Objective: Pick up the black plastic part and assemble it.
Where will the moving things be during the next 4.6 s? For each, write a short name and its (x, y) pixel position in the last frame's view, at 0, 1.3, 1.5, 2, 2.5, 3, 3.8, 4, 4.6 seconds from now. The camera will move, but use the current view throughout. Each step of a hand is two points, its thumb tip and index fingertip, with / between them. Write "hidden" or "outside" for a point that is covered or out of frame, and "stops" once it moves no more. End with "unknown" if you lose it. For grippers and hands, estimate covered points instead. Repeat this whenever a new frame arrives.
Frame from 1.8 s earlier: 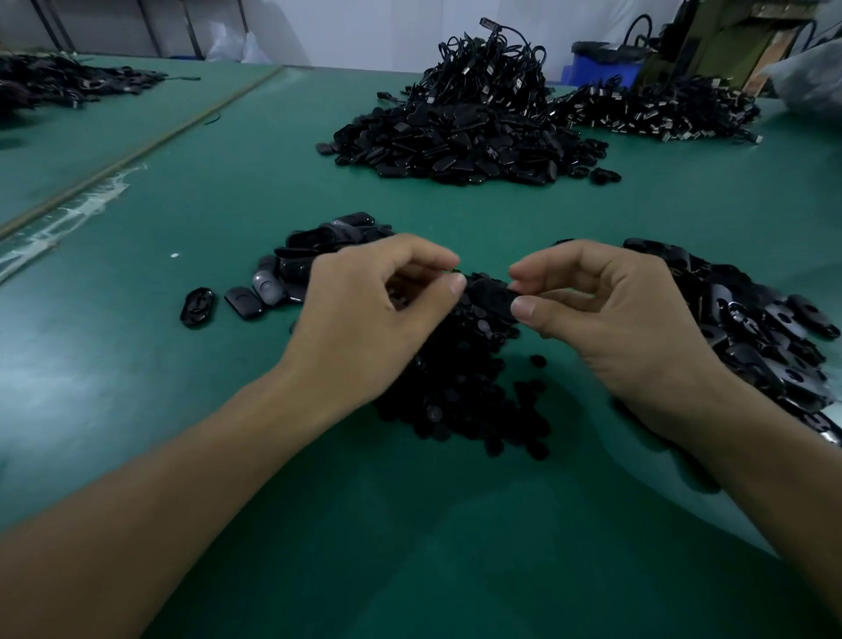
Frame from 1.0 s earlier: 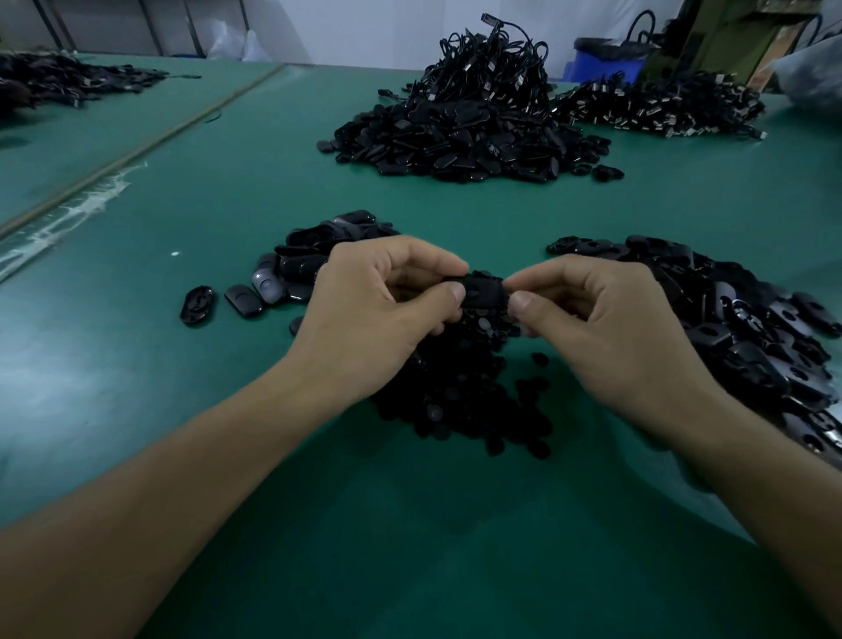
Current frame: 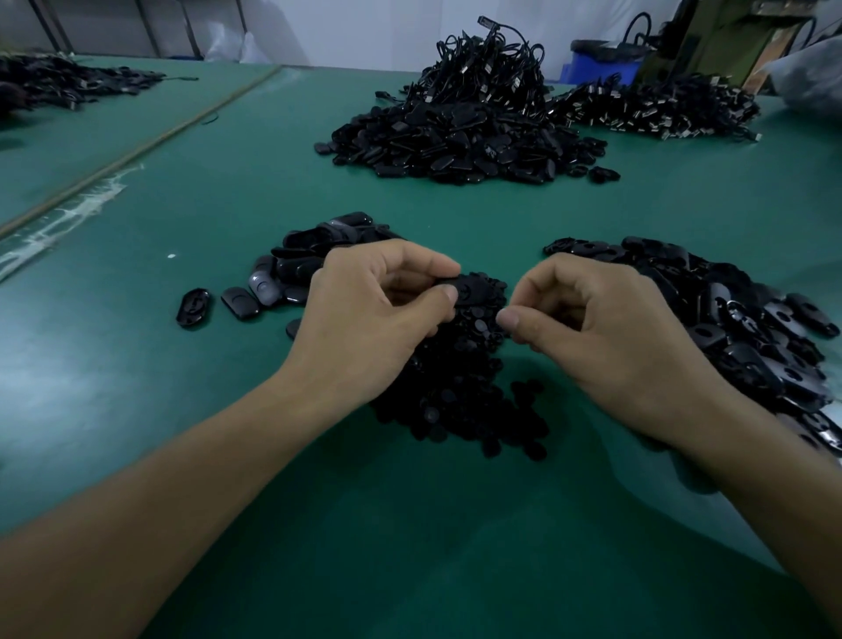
black oval plastic shell: (467, 291) (483, 293) (486, 295) (483, 304) (468, 309) (473, 303) (482, 314) (479, 317) (466, 295)
left hand: (449, 292)/(459, 275) (478, 305)/(487, 279) (479, 308)/(495, 284) (477, 318)/(498, 297) (471, 315)/(480, 293) (483, 318)/(492, 288) (485, 330)/(489, 309) (480, 332)/(486, 311) (446, 298)/(465, 277)
right hand: (495, 310)/(510, 320) (495, 300)/(523, 284) (495, 300)/(531, 288) (493, 303)/(522, 297) (485, 313)/(508, 323) (491, 306)/(487, 287) (491, 324)/(502, 321) (491, 324)/(498, 322) (485, 312)/(473, 297)

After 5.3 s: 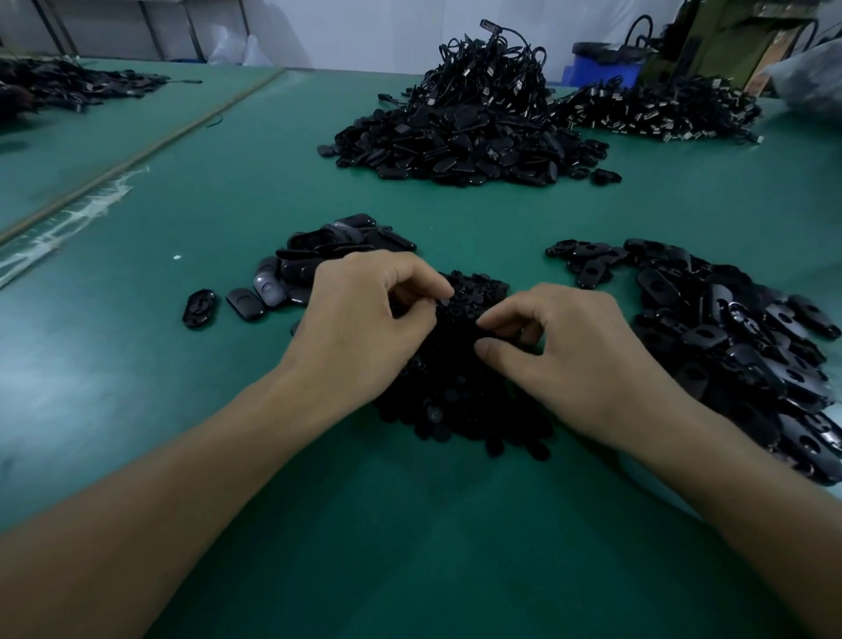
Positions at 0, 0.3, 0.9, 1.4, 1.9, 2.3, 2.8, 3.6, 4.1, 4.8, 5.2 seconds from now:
black oval plastic shell: (450, 320) (463, 308) (344, 254) hidden hidden hidden hidden hidden hidden hidden hidden
black oval plastic shell: hidden hidden hidden (534, 301) (533, 282) (477, 291) (471, 283) (444, 252) (451, 262) (453, 276) (462, 283)
left hand: (425, 299)/(452, 294) (463, 311)/(476, 287) (351, 249)/(343, 234) (356, 242)/(352, 246) (445, 281)/(449, 279) (460, 294)/(472, 278) (461, 283)/(461, 257) (427, 259)/(442, 252) (434, 268)/(448, 265) (436, 278)/(453, 255) (453, 290)/(461, 263)
right hand: (475, 342)/(473, 326) (488, 312)/(468, 296) (542, 300)/(554, 271) (541, 298)/(523, 287) (527, 287)/(516, 263) (475, 314)/(477, 268) (486, 295)/(479, 282) (469, 358)/(488, 354) (479, 331)/(488, 337) (480, 308)/(469, 301) (488, 291)/(487, 280)

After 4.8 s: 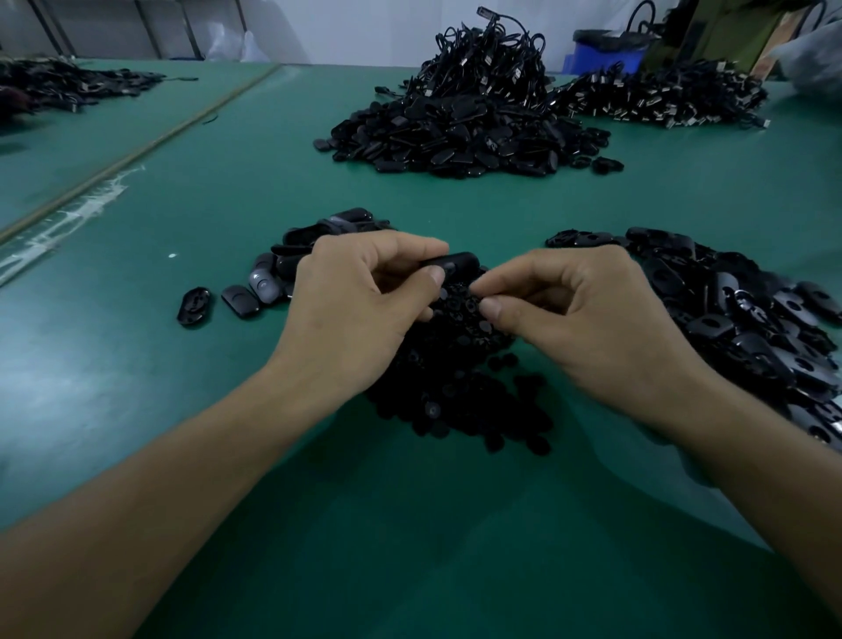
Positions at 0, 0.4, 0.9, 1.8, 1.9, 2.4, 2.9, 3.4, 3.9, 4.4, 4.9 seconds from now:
black oval plastic shell: (451, 267) (461, 275) (469, 280) (470, 293) (468, 291) (458, 288) (461, 291) (461, 291) (462, 296) (340, 235) hidden
left hand: (434, 271)/(450, 246) (452, 282)/(460, 253) (465, 292)/(476, 265) (462, 306)/(475, 281) (460, 302)/(472, 278) (456, 295)/(468, 275) (460, 305)/(467, 277) (467, 306)/(468, 286) (465, 308)/(465, 293) (348, 233)/(345, 214) (353, 248)/(339, 242)
right hand: (479, 299)/(468, 293) (487, 282)/(485, 270) (484, 283)/(479, 273) (476, 293)/(508, 296) (482, 295)/(502, 303) (481, 295)/(482, 280) (472, 303)/(471, 293) (478, 301)/(482, 300) (475, 303)/(474, 303) (553, 301)/(526, 267) (543, 284)/(547, 285)

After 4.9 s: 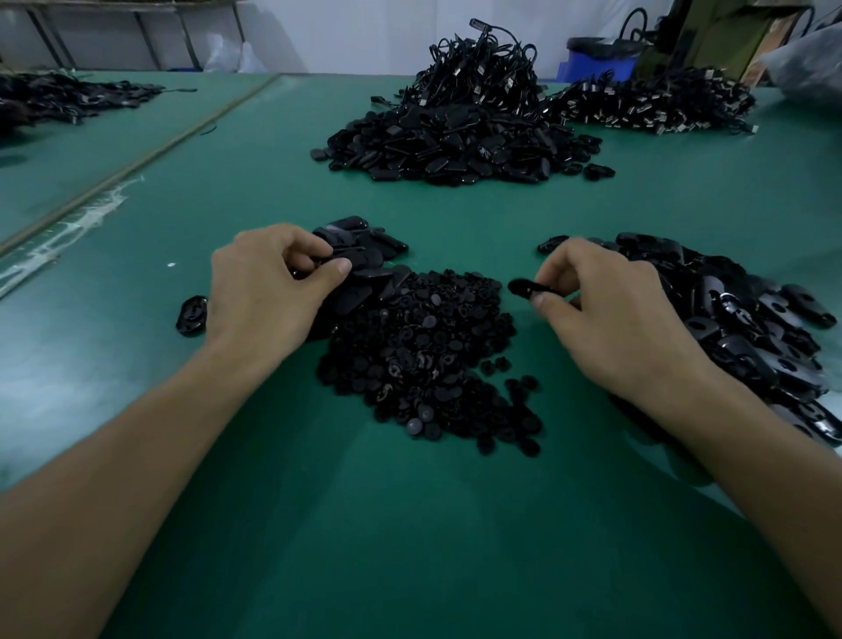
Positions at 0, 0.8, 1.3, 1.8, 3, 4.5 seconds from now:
black oval plastic shell: (531, 290) (465, 275) (455, 276) (436, 268) (439, 278) (463, 282)
left hand: (348, 255)/(334, 250) (441, 271)/(442, 269) (435, 276)/(447, 252) (424, 273)/(426, 257) (425, 280)/(431, 264) (456, 293)/(466, 269)
right hand: (533, 288)/(536, 289) (463, 283)/(476, 258) (482, 279)/(475, 264) (461, 333)/(481, 345) (463, 308)/(467, 314) (473, 289)/(498, 274)

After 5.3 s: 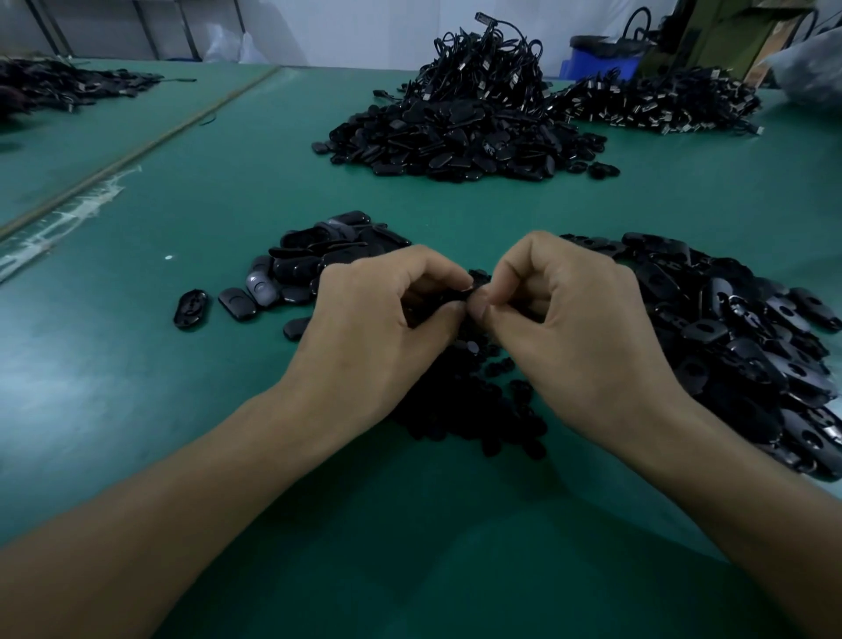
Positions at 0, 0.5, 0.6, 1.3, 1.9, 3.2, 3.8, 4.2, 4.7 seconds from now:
black oval plastic shell: (455, 295) (455, 292) (456, 291) (460, 297) (464, 302) (361, 254) hidden hidden hidden
left hand: (458, 302)/(471, 279) (453, 304)/(468, 277) (455, 304)/(466, 273) (462, 312)/(458, 292) (458, 318)/(454, 301) (361, 249)/(357, 244) (350, 252)/(341, 253) (360, 247)/(362, 251) (447, 274)/(444, 235)
right hand: (472, 296)/(493, 304) (466, 304)/(464, 285) (464, 304)/(460, 287) (467, 304)/(475, 299) (466, 315)/(474, 305) (536, 309)/(538, 299) (542, 275)/(538, 246) (557, 272)/(535, 269) (482, 266)/(481, 236)

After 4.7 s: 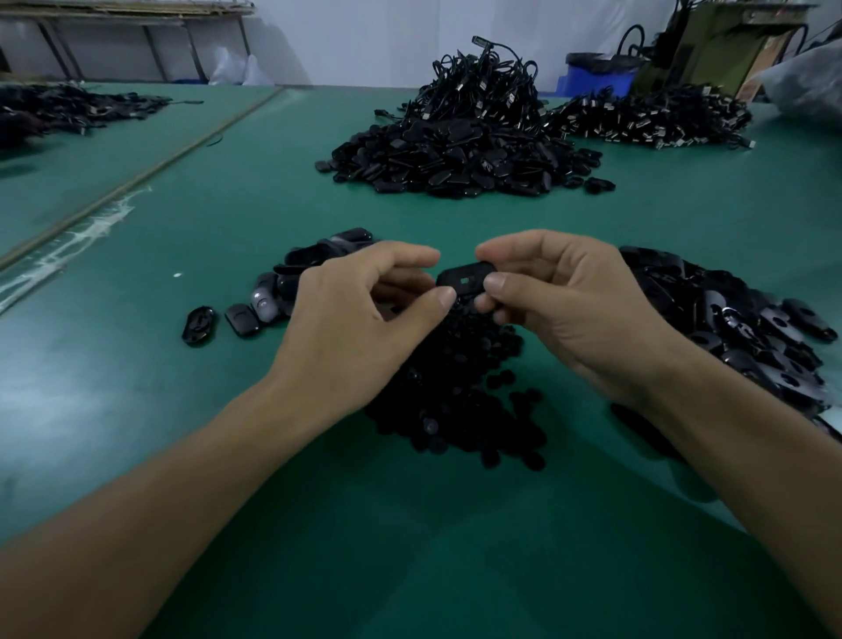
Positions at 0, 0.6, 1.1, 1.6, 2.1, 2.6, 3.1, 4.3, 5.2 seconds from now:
black oval plastic shell: (466, 279) (453, 291) (430, 258) (423, 260) (431, 271) (438, 279) (453, 287) (443, 308) (457, 308)
left hand: (448, 291)/(444, 254) (437, 285)/(445, 272) (435, 279)/(436, 264) (413, 270)/(427, 242) (427, 281)/(426, 250) (432, 289)/(437, 263) (451, 302)/(457, 269) (448, 315)/(463, 293) (458, 324)/(458, 303)
right hand: (481, 282)/(479, 255) (468, 292)/(468, 283) (473, 300)/(459, 292) (472, 349)/(474, 350) (475, 322)/(483, 337) (471, 310)/(462, 308) (468, 292)/(468, 277) (463, 312)/(453, 307) (464, 318)/(473, 311)

